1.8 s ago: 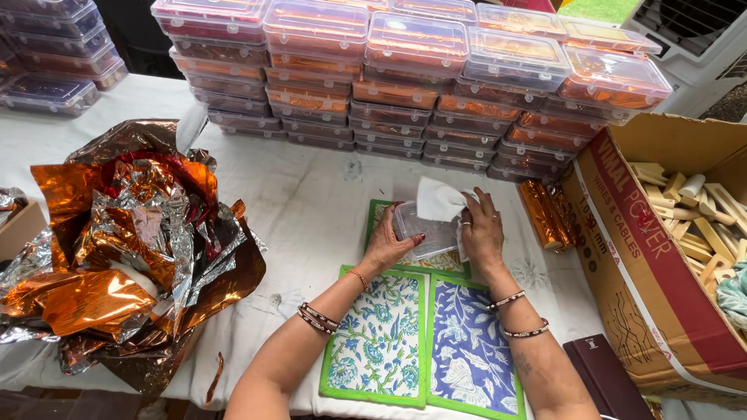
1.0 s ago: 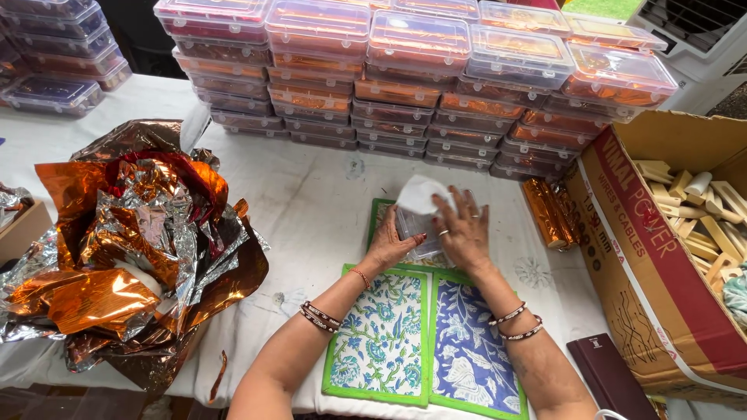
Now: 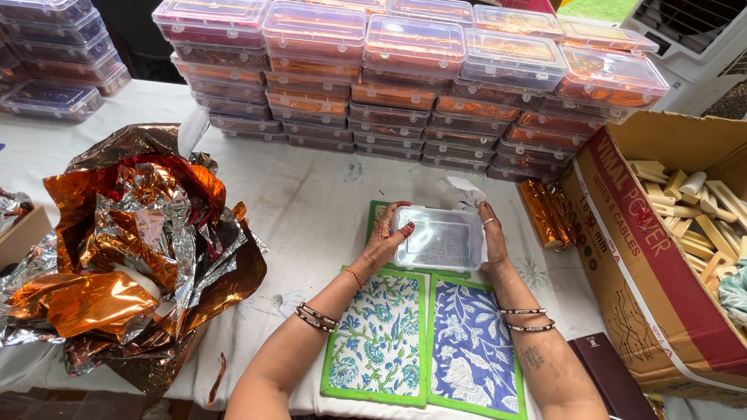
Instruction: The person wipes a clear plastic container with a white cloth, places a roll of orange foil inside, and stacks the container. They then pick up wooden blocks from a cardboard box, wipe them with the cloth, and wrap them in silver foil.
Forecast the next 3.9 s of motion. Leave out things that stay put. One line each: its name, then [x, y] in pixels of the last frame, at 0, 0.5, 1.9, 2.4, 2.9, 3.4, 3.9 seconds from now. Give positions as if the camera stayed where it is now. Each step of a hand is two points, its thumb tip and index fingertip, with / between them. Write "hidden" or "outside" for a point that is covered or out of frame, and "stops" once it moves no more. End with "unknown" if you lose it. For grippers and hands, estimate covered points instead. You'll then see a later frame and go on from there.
clear plastic hinged container: [437, 239] [408, 207] [417, 193] [433, 220] [440, 225] [429, 217] [426, 219]
white cloth: [469, 198] [457, 221] [450, 238] [469, 191] [384, 215] [464, 186] [395, 216]
left hand: [413, 226]/[411, 206] [377, 203]/[369, 193] [416, 226]/[381, 189] [408, 220]/[390, 196] [418, 231]/[414, 207] [412, 226]/[402, 212] [418, 243]/[405, 214]
right hand: [483, 204]/[468, 198] [455, 215]/[451, 202] [444, 220]/[441, 209] [479, 207]/[477, 198] [395, 254]/[395, 220] [470, 212]/[468, 192] [409, 249]/[405, 223]

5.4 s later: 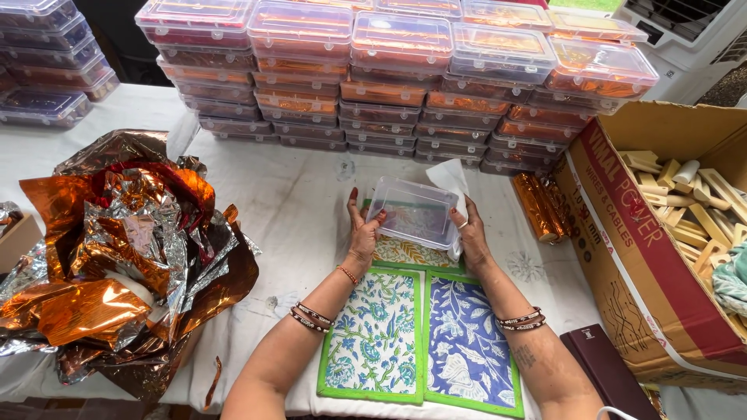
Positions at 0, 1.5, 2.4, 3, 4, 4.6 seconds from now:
clear plastic hinged container: [414, 213] [408, 199] [390, 195] [409, 203] stops
white cloth: [452, 187] [462, 186] [443, 217] [459, 184] [450, 182] [408, 225]
left hand: [384, 215]/[357, 186] [392, 216]/[376, 194] [379, 205]/[364, 191] [389, 213]/[377, 193] [399, 217]/[370, 188] [405, 237]/[406, 215]
right hand: [455, 209]/[456, 194] [466, 201]/[470, 188] [440, 212]/[435, 200] [455, 207]/[465, 191] [447, 210]/[458, 186] [404, 260]/[409, 223]

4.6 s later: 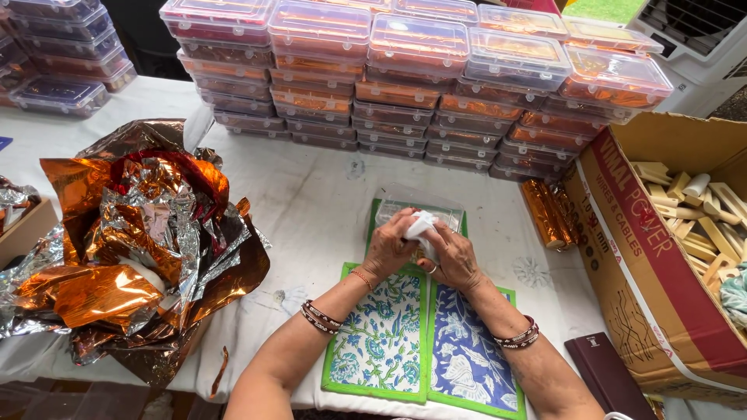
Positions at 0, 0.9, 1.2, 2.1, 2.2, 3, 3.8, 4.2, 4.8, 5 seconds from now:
clear plastic hinged container: [420, 210] [414, 220] [419, 218] [403, 213] [403, 214] [408, 220] [430, 230] [410, 204] [416, 210] [417, 210]
white cloth: [421, 228] [306, 186] stops
left hand: [417, 240]/[419, 218] [373, 199]/[349, 177] [400, 216]/[381, 197] [369, 200]/[370, 192] [368, 200]/[370, 193] [390, 211]/[380, 193] [405, 222]/[401, 205] [375, 211]/[371, 186] [407, 224]/[375, 175] [404, 227]/[378, 179]
right hand: [416, 263]/[422, 226] [451, 216]/[459, 203] [455, 216]/[463, 205] [429, 233]/[437, 213] [430, 232]/[438, 213] [413, 242]/[422, 218] [417, 242]/[420, 230] [443, 224]/[447, 205] [452, 223]/[455, 207] [454, 224]/[457, 208]

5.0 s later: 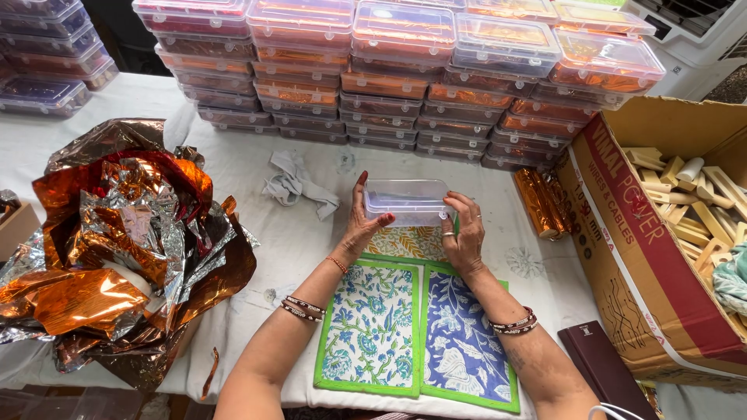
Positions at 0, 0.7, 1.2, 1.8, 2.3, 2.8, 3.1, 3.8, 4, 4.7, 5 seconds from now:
clear plastic hinged container: [407, 202] [412, 206] [408, 216] [420, 209] [425, 220] [416, 220] stops
left hand: [395, 220]/[368, 172] [400, 228]/[375, 177] [387, 212]/[366, 179] [397, 223]/[376, 176] [379, 216]/[385, 195] [386, 222]/[382, 180] [390, 219]/[379, 181] [380, 204]/[374, 189] stops
right hand: [445, 215]/[448, 199] [451, 218]/[453, 198] [442, 224]/[443, 204] [466, 201]/[462, 196] [478, 195]/[467, 201] [460, 206]/[461, 194] [459, 208]/[459, 196] [519, 213]/[529, 206] [528, 217]/[542, 209] [527, 216]/[540, 201] [531, 217]/[540, 201]

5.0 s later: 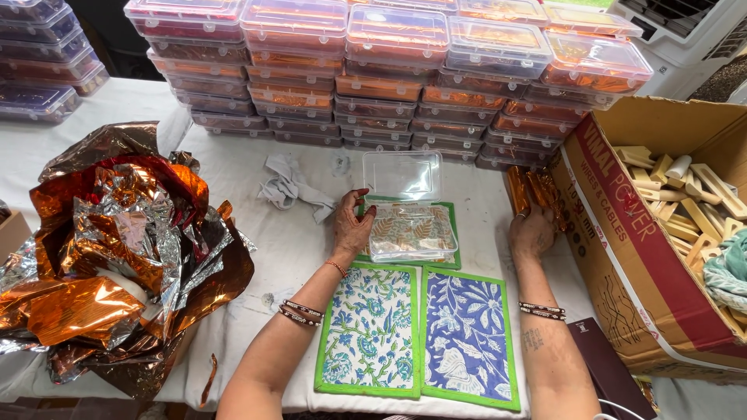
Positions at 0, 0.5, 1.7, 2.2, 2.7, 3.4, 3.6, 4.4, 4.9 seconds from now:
orange foil roll: [518, 192] [521, 194] [422, 208] [417, 201] [413, 203] [411, 231] [411, 234] [408, 241] [408, 240]
left hand: [375, 209]/[368, 191] [377, 206]/[369, 189] [396, 215]/[394, 198] [389, 206]/[382, 193] [387, 207]/[376, 198] [378, 212]/[372, 202] stops
right hand: [523, 216]/[531, 201] [519, 211]/[536, 202] [462, 197]/[447, 197] [451, 209]/[449, 189] [449, 210]/[446, 195] [445, 219]/[443, 217] [447, 228]/[443, 223] [444, 235]/[440, 231] [448, 236]/[437, 227]

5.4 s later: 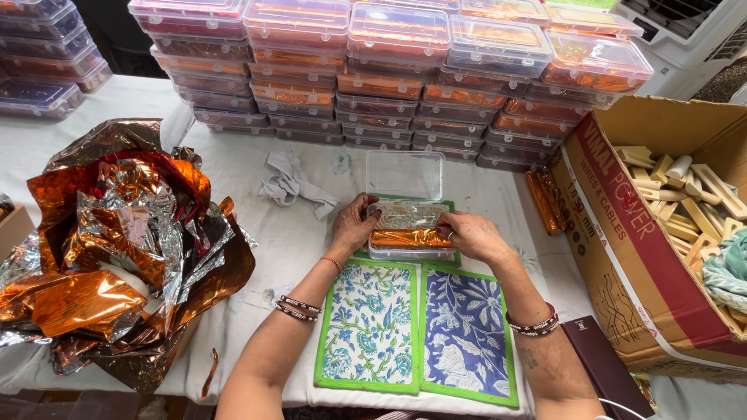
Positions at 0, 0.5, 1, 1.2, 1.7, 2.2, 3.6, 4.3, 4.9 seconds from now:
orange foil roll: [542, 202] [542, 202] [542, 202] [542, 202] [546, 195] [520, 194] [454, 179] [419, 217] [415, 208]
left hand: [381, 212]/[375, 202] [382, 213]/[376, 203] [379, 208]/[372, 202] [378, 206]/[370, 199] [379, 207]/[372, 202] [379, 208]/[373, 201] [385, 212]/[381, 193] [401, 218]/[404, 204] [396, 218]/[398, 197]
right hand: [445, 230]/[440, 227] [453, 241]/[440, 235] [470, 204]/[469, 201] [533, 202]/[531, 196] [541, 227]/[548, 211] [535, 222]/[539, 203] [487, 195]/[475, 190] [459, 209]/[443, 211] [455, 216]/[444, 199]

